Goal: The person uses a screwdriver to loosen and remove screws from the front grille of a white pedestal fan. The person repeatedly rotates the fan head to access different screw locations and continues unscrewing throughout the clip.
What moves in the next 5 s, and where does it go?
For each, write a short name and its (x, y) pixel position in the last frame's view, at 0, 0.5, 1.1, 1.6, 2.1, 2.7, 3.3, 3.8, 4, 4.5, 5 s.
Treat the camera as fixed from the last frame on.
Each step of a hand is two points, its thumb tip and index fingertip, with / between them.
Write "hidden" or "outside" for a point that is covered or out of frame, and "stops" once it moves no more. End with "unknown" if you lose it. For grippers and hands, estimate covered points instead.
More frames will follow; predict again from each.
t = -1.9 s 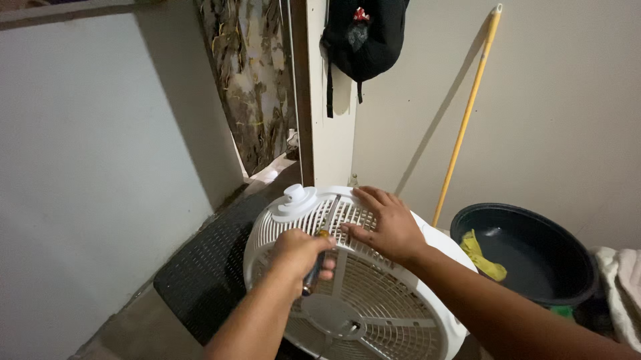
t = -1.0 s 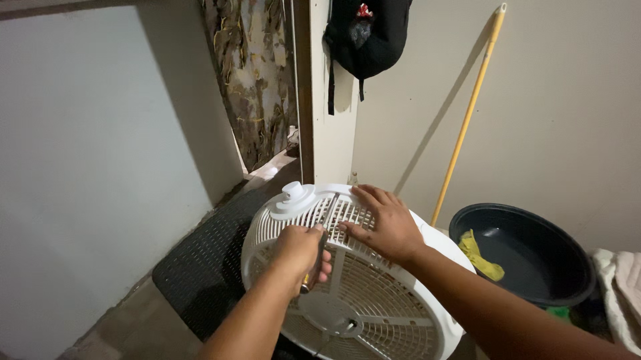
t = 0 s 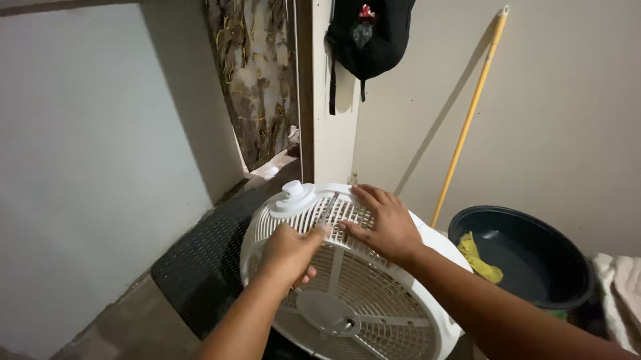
left hand: (325, 231)/(316, 252) (315, 231)/(317, 250) (319, 234)/(315, 249) (328, 230)/(321, 250) (311, 224)/(325, 239) (312, 223)/(319, 239) (316, 218)/(321, 237) (324, 226)/(327, 240) (335, 228)/(327, 243) (324, 229)/(319, 248) (322, 232)/(317, 249)

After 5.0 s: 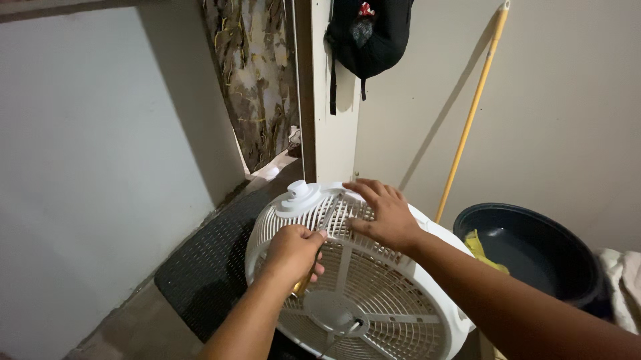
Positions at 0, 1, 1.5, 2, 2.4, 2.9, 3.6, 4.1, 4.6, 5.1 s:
black and yellow screwdriver: (319, 240) (321, 218) (332, 210) (333, 206) (334, 206) (337, 201) (380, 195) (423, 204) (424, 209) (415, 202)
left hand: (324, 233)/(320, 250) (330, 217)/(326, 220) (339, 210)/(331, 206) (340, 204)/(334, 207) (338, 203)/(332, 204) (340, 203)/(333, 207) (382, 197)/(375, 195) (413, 220)/(406, 205) (425, 218)/(412, 203) (417, 211)/(401, 201)
right hand: (349, 225)/(347, 185) (347, 190)/(353, 192) (354, 194)/(355, 190) (348, 200)/(351, 193) (347, 199)/(349, 197) (345, 192)/(353, 187) (416, 204)/(416, 203) (497, 252)/(487, 248) outside outside

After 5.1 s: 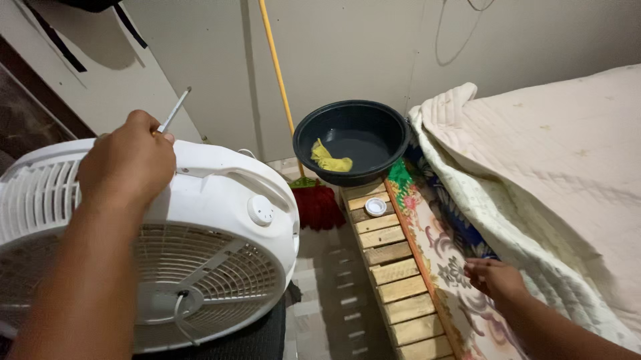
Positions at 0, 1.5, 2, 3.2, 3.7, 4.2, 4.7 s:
white plastic fan: (140, 245) (127, 254) (99, 267) (102, 271) (101, 258) (70, 274) (106, 269)
black and yellow screwdriver: (163, 127) (171, 133) (157, 139) outside outside (29, 168) (90, 157)
left hand: (166, 137)/(151, 133) (169, 142)/(159, 141) (154, 142)/(147, 137) outside outside (50, 196)/(34, 178) (107, 163)/(79, 153)
right hand: (477, 268)/(470, 265) (466, 273)/(461, 258) (354, 212)/(349, 206) (131, 171)/(148, 152) (30, 210)/(55, 175) (83, 190)/(103, 167) (101, 185)/(124, 150)

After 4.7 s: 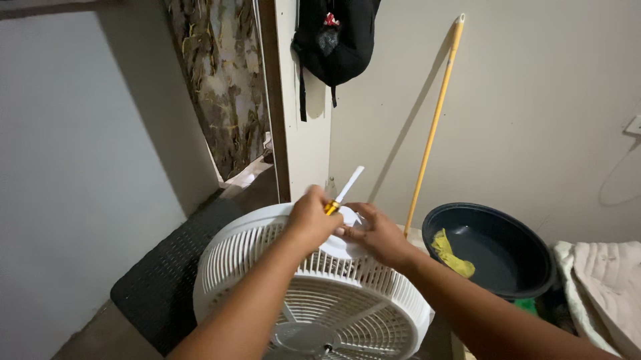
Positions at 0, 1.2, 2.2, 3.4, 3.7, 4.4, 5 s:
white plastic fan: (312, 288) (327, 288) stops
black and yellow screwdriver: (333, 207) (337, 259) (340, 256) (342, 263) stops
left hand: (342, 216)/(325, 201) (341, 267)/(332, 268) (355, 247)/(351, 262) (361, 251)/(355, 252) (343, 233)/(351, 250) (336, 258)/(349, 268) (337, 250)/(348, 263)
right hand: (337, 231)/(347, 206) (358, 213)/(349, 203) (358, 215)/(350, 202) (350, 218)/(353, 201) (348, 214)/(354, 198) (352, 214)/(353, 199) (351, 219)/(351, 200)

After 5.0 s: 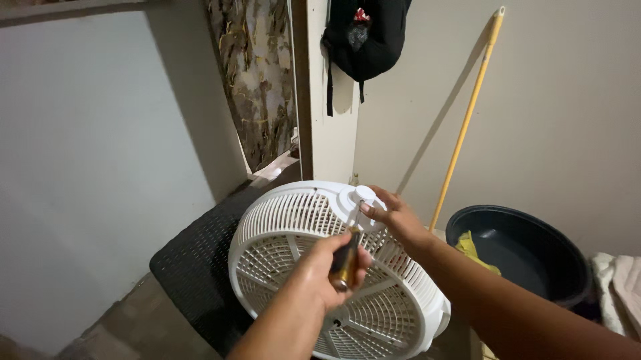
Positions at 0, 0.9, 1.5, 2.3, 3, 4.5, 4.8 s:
left hand: (346, 235)/(356, 248) (363, 236)/(360, 243) (351, 227)/(365, 243) (350, 232)/(366, 245) (363, 229)/(365, 242) (333, 237)/(350, 253) (360, 248)/(345, 252)
right hand: (362, 207)/(364, 190) (363, 207)/(365, 191) (362, 205)/(366, 189) (367, 211)/(369, 190) (366, 216)/(368, 191) (374, 202)/(373, 189) (370, 204)/(372, 189)

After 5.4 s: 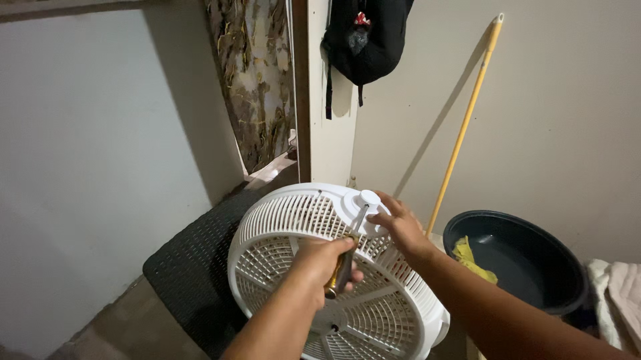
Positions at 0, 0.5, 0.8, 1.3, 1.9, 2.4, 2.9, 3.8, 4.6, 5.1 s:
left hand: (349, 244)/(352, 252) (347, 242)/(349, 251) (363, 240)/(354, 255) (348, 233)/(355, 254) (365, 234)/(357, 254) (342, 234)/(351, 250) (343, 239)/(356, 252) (361, 232)/(356, 246) (360, 226)/(360, 241) (338, 235)/(355, 247)

